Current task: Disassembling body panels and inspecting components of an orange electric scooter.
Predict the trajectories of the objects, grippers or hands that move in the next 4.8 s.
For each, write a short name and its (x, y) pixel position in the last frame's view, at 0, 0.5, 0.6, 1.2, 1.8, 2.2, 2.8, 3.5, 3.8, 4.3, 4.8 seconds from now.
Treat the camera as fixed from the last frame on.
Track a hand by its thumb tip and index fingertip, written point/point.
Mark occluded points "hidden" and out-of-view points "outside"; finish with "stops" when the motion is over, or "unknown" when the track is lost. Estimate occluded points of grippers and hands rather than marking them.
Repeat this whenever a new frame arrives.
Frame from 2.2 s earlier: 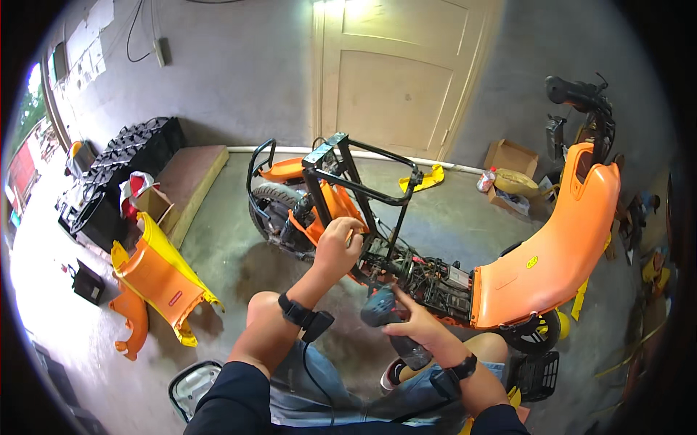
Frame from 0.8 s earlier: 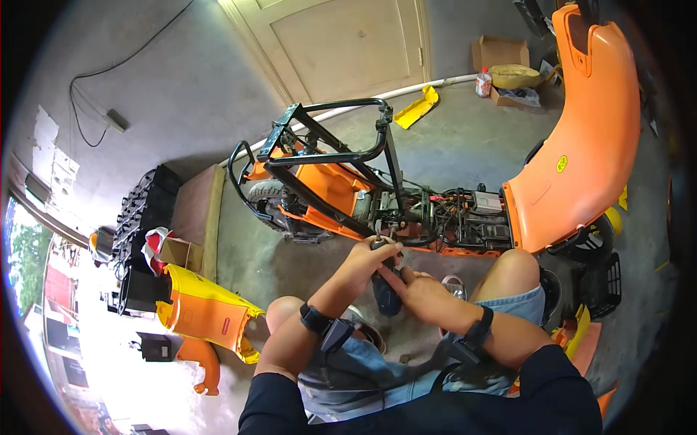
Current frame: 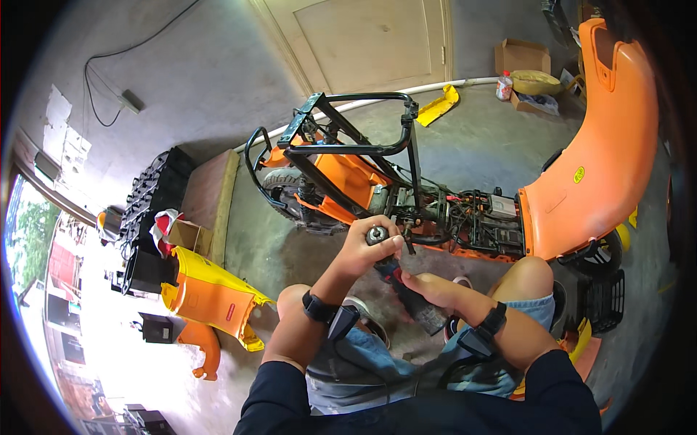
blue cordless drill: (401, 281) (402, 281) (402, 282) (405, 282) (409, 266) (411, 274) (426, 241) (426, 254) (428, 255) (425, 267) (424, 268)
left hand: (399, 239)/(395, 240) (404, 240)/(399, 242) (403, 242)/(399, 244) (413, 228)/(401, 227) (402, 226)/(392, 224) (412, 234)/(402, 232) (383, 202)/(379, 206) (410, 205)/(396, 208) (411, 206)/(396, 207) (416, 218)/(400, 216) (415, 216)/(399, 216)
right hand: (405, 272)/(393, 295) (403, 278)/(396, 293) (402, 280)/(397, 295) (404, 275)/(397, 295) (405, 269)/(403, 281) (405, 278)/(405, 294) (421, 252)/(424, 246) (413, 262)/(414, 261) (415, 265)/(418, 267) (416, 273)/(417, 274) (417, 272)/(414, 278)

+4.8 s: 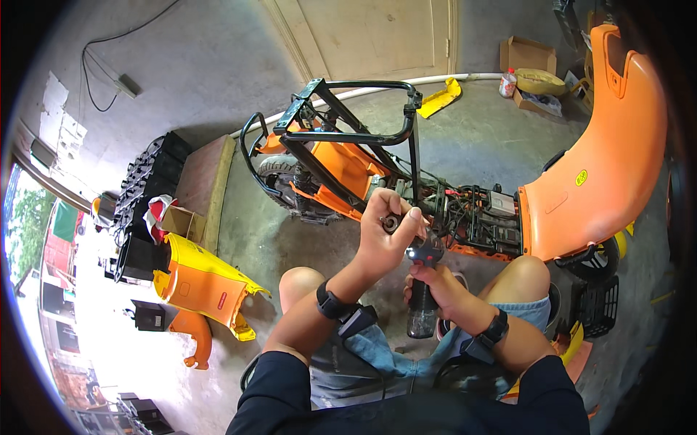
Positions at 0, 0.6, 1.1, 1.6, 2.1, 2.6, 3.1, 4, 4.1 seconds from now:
blue cordless drill: (421, 264) (420, 265) (417, 270) (417, 271) (418, 274) (416, 271) (426, 236) (425, 286) (425, 286)
thin screwdriver bit: hidden hidden hidden hidden hidden hidden (353, 208) (379, 214) (378, 213)
left hand: (415, 210)/(398, 209) (410, 212)/(394, 209) (418, 224)/(400, 202) (417, 214)/(408, 217) (404, 224)/(408, 233) (405, 217)/(408, 225) (392, 200)/(391, 198) (408, 217)/(402, 221) (409, 217)/(402, 221)
right hand: (414, 268)/(410, 273) (412, 271)/(409, 277) (410, 274)/(407, 287) (410, 275)/(405, 284) (407, 280)/(404, 283) (406, 277)/(404, 283) (415, 261)/(415, 251) (419, 295)/(437, 253) (420, 294)/(437, 253)

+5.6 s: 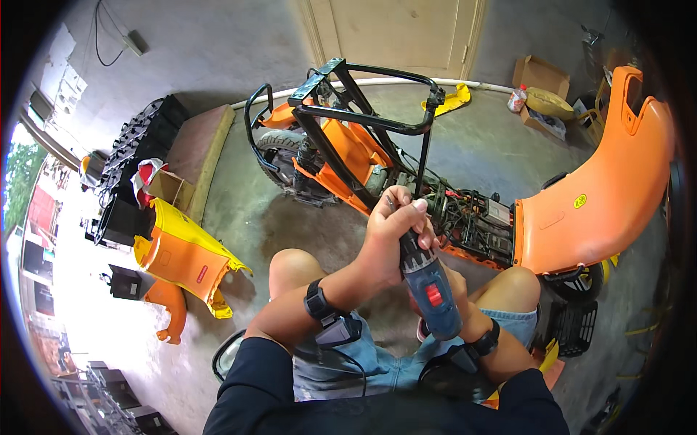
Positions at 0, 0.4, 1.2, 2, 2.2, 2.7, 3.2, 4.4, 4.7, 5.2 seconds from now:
blue cordless drill: (428, 283) (426, 281) (429, 276) (430, 285) (430, 285) (425, 280) (431, 262) (432, 273) (432, 276) (437, 265)
left hand: (419, 201)/(408, 202) (419, 200)/(409, 198) (417, 195)/(405, 203) (418, 199)/(410, 200) (418, 198)/(411, 200) (420, 197)/(410, 201) (400, 187)/(400, 203) (409, 189)/(401, 199) (412, 192)/(403, 202) (305, 141)/(338, 146)
right hand: (413, 287)/(419, 269) (412, 290)/(418, 274) (409, 291)/(417, 254) (407, 297)/(409, 286) (406, 299)/(409, 287) (405, 293)/(408, 278) (416, 282)/(422, 256) (413, 288)/(412, 267) stops

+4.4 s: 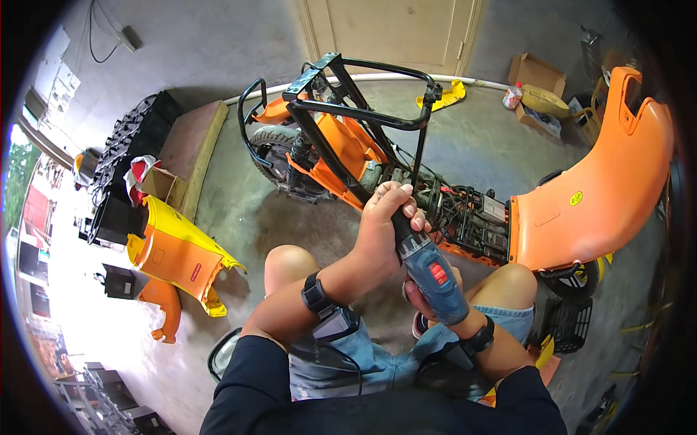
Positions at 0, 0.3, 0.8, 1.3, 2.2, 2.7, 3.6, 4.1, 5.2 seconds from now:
blue cordless drill: (429, 270) (429, 273) (434, 261) (459, 259) hidden hidden hidden hidden hidden
left hand: (407, 185)/(398, 195) (409, 188)/(401, 198) (301, 136)/(334, 141) (211, 324)/(221, 331) (307, 366)/(311, 370) (317, 352)/(320, 352) (324, 346)/(320, 343) (327, 345)/(323, 345) (309, 327)/(312, 328)
right hand: (410, 285)/(409, 264) (409, 285)/(411, 264) (413, 285)/(414, 265) (449, 250)/(444, 242) (476, 305)/(475, 288) (475, 309)/(475, 293) (472, 317)/(472, 303) (472, 318)/(474, 304) (471, 288)/(470, 280)

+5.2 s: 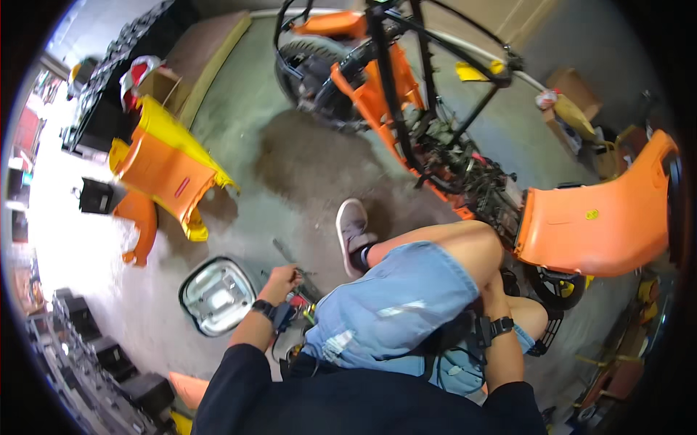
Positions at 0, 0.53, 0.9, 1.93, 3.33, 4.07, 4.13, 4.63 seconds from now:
blue cordless drill: hidden (538, 249) (531, 249) (516, 217) stops
metal socket bit: (304, 273) (488, 130) (518, 161) (491, 145) (487, 148) stops
left hand: (296, 266)/(298, 268) (462, 129)/(472, 117) (509, 159)/(516, 157) (488, 141)/(496, 139) (485, 144)/(494, 142) stops
right hand: (478, 263)/(476, 254) (532, 261)/(531, 234) (524, 267)/(518, 233) (512, 236)/(502, 215) (516, 234)/(504, 213) stops

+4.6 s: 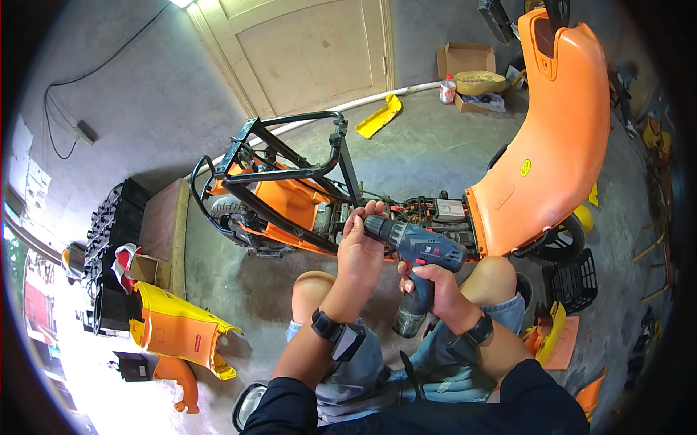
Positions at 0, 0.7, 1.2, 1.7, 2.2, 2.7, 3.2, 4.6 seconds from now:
blue cordless drill: (420, 253) (421, 248) (422, 250) (420, 256) (411, 262) (406, 268) stops
left hand: (355, 218)/(363, 208) (358, 216)/(366, 207) (358, 216)/(367, 207) (356, 216)/(377, 211) (367, 217)/(373, 227) stops
right hand: (420, 269)/(406, 254) (423, 266)/(408, 253) (425, 266)/(410, 253) (418, 273)/(404, 260) (403, 284)/(393, 268) (394, 288)/(397, 275) stops

